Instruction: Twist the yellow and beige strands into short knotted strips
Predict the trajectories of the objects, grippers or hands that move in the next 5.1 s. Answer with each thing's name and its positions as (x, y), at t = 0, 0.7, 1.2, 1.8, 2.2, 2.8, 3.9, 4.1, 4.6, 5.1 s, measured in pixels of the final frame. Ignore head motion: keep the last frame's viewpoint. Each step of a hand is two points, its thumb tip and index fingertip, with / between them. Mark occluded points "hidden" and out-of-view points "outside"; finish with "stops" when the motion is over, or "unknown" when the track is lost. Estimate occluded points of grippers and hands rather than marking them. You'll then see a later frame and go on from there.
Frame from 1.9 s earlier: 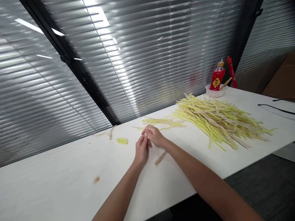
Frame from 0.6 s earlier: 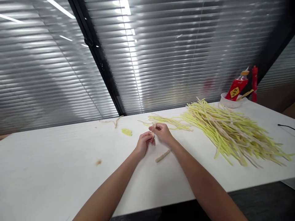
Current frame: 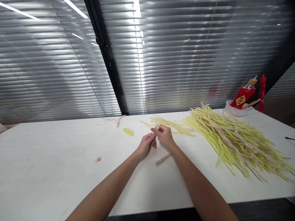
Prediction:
short twisted beige strip: (157, 130) (158, 131) (158, 131) (159, 134) (158, 134) (156, 135) (170, 125) (170, 125) (172, 125) (160, 133)
short twisted beige strip: (163, 159) (163, 159) (163, 159) (163, 159) (163, 159) (163, 159) (163, 159) (166, 157) (163, 141) (150, 139)
left hand: (155, 133)/(153, 141) (156, 135)/(154, 143) (156, 134)/(154, 143) (159, 139)/(156, 146) (158, 139)/(155, 145) (157, 138)/(152, 145) (170, 161)/(169, 152) (170, 167)/(171, 156) (162, 141)/(163, 143) (151, 130)/(151, 132)
right hand: (152, 129)/(157, 133) (153, 128)/(161, 134) (154, 126)/(160, 133) (156, 124)/(161, 133) (158, 123)/(157, 131) (155, 126)/(155, 132) (170, 120)/(165, 119) (170, 120)/(165, 119) (173, 119)/(167, 118) (161, 122)/(155, 123)

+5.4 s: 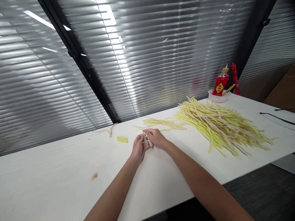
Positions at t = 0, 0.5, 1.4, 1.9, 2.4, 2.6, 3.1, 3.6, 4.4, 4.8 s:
short twisted beige strip: (148, 140) (147, 141) (141, 151) hidden hidden hidden hidden hidden hidden hidden
short twisted beige strip: (145, 142) (145, 142) (138, 154) hidden hidden hidden hidden hidden hidden hidden
left hand: (145, 134)/(146, 136) (142, 133)/(147, 135) (141, 142)/(140, 142) unknown
right hand: (146, 131)/(144, 136) (146, 129)/(144, 128) (152, 125)/(149, 128) (150, 129)/(148, 132) (150, 130)/(149, 130) (154, 131)/(152, 128) (153, 132)/(152, 132) (164, 122)/(163, 122) (166, 121)/(164, 122) (162, 126)/(162, 127)

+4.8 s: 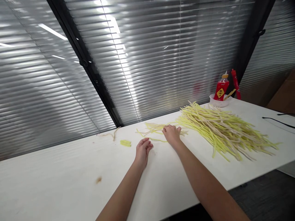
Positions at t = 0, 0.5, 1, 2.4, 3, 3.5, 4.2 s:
long beige strand: (159, 127) (157, 118) (144, 142) (149, 143) (149, 144) (158, 139) (163, 121)
long beige strand: hidden hidden (137, 144) (142, 145) (141, 144) (150, 143) (148, 139)
long yellow strand: (156, 140) (156, 140) (156, 140) (161, 120) (167, 125) stops
left hand: (150, 141)/(148, 139) (150, 140)/(151, 137) (143, 138)/(146, 136) (146, 136)/(150, 138) (145, 136)/(148, 137) (149, 138)/(146, 137) (148, 137)/(147, 142)
right hand: (165, 129)/(164, 131) (165, 122)/(164, 122) (148, 143)/(148, 145) (169, 124)/(165, 121) (151, 145)/(152, 147) (154, 134)/(155, 136) (162, 121)/(163, 123)

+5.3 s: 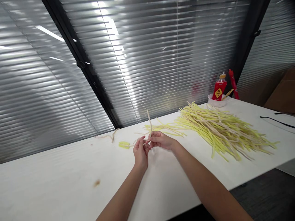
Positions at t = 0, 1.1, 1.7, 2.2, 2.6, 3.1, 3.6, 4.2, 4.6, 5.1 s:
long beige strand: (151, 131) (145, 141) (145, 140) (146, 142) (145, 142) (145, 142) (145, 143) (144, 143) (146, 142) (148, 139)
right hand: (151, 140)/(150, 139) (149, 143)/(150, 143) (148, 142)/(149, 141) (148, 144)/(148, 144) (150, 146)/(149, 146) (151, 146)/(148, 148) (147, 147)/(146, 148) (146, 146)/(147, 150) (149, 146)/(150, 148) (151, 134)/(152, 135)

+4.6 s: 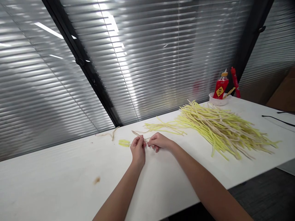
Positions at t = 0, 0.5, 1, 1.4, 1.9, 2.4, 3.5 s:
long beige strand: (146, 141) (148, 137) (151, 135) (150, 139) stops
long beige strand: (146, 143) (148, 139) (138, 143) stops
left hand: (143, 137)/(143, 140) (145, 137)/(144, 141) (149, 138)/(150, 142) (152, 139)/(153, 144) (152, 141)/(154, 146) stops
right hand: (148, 144)/(149, 147) (151, 132)/(152, 134) (152, 132)/(150, 132) (151, 135)/(150, 135) (149, 134)/(148, 135) (149, 135)/(149, 136) (147, 137)/(146, 135)

